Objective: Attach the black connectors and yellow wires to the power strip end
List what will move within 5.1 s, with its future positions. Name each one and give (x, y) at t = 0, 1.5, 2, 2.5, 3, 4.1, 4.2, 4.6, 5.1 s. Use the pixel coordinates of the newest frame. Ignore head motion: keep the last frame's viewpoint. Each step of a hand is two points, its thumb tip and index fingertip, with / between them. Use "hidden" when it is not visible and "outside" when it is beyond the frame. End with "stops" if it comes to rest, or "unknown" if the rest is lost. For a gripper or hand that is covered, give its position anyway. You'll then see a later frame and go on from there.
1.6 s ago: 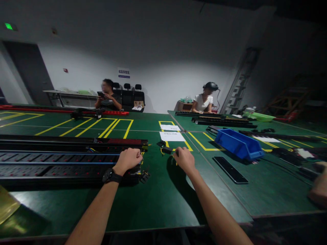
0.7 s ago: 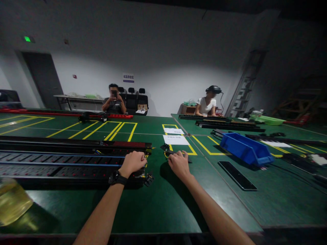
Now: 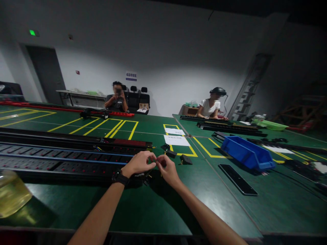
short yellow wire: (156, 161) (147, 155) (147, 156) (147, 156) (146, 158) (147, 157) (147, 157) (148, 160) (150, 162)
left hand: (155, 164)/(157, 161) (144, 154)/(144, 155) (144, 159)/(145, 159) (143, 161)/(143, 160) (143, 161)/(142, 160) (143, 160)/(142, 160) (144, 161)/(143, 161) (146, 160)/(145, 161) (147, 160)/(148, 162)
right hand: (157, 162)/(156, 161) (162, 156)/(160, 162) (161, 156)/(159, 163) (161, 157)/(159, 163) stops

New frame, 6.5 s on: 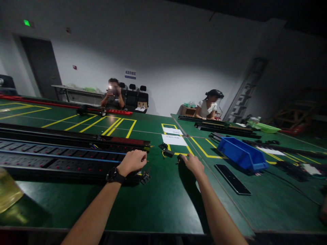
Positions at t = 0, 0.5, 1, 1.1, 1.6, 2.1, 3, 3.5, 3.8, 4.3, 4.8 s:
flat black connector block: (181, 158) (182, 156) (182, 155) (182, 151) (155, 160) (155, 163) (153, 164) (147, 166) stops
left hand: (144, 160)/(143, 162) (144, 160)/(143, 162) (144, 160)/(143, 162) (144, 160)/(143, 162) (144, 160)/(144, 162) (144, 160)/(144, 162) (148, 154)/(143, 159) (148, 152)/(143, 157) (147, 153)/(143, 158) (146, 152)/(142, 157) (143, 149)/(141, 154)

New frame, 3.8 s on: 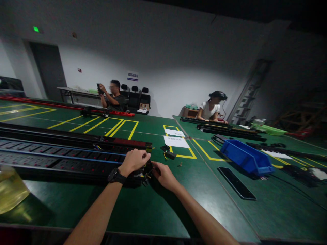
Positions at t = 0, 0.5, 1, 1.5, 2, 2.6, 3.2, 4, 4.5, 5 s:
left hand: (149, 154)/(145, 159) (148, 153)/(144, 158) (145, 151)/(143, 155) (147, 153)/(145, 157) (146, 155)/(145, 160) (146, 157)/(146, 161) stops

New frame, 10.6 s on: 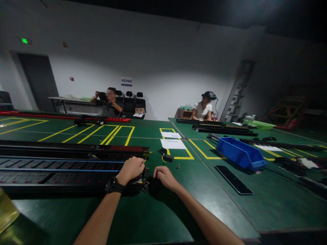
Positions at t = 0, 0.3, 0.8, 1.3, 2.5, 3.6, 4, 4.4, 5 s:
short yellow wire: (178, 167) (178, 167) (178, 167) (178, 167) (178, 167) (178, 167) (178, 167) (177, 164) (175, 161)
left hand: (141, 163)/(141, 168) (142, 163)/(141, 168) (141, 164)/(141, 168) (142, 164)/(141, 168) (142, 164)/(141, 168) (142, 164)/(142, 168) (142, 164)/(141, 168) (142, 163)/(141, 168) (141, 157)/(144, 157)
right hand: (159, 176)/(154, 178) (159, 177)/(155, 181) (158, 178)/(152, 182) (158, 179)/(151, 182) (158, 179)/(150, 182) (158, 179)/(150, 183) (158, 178)/(150, 181) (177, 157)/(177, 155) (176, 161)/(177, 159)

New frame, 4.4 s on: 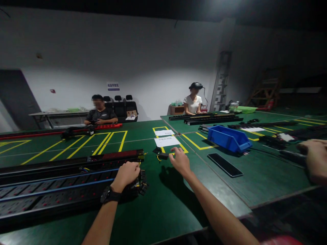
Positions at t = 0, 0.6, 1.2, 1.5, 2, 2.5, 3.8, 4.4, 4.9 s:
short yellow wire: (172, 161) (170, 158) (161, 163) (155, 165) (153, 166) (138, 161) (138, 160) (138, 161) (138, 163)
left hand: (137, 167)/(137, 172) (136, 161)/(138, 161) (134, 160)/(137, 160) (151, 163)/(152, 163) (153, 167)/(154, 167) (135, 161)/(136, 160) stops
right hand: (171, 155)/(171, 152) (171, 159)/(172, 156) (163, 163)/(164, 166) (155, 164)/(158, 168) (153, 166)/(154, 169) (152, 166)/(153, 165) (147, 166)/(140, 161) stops

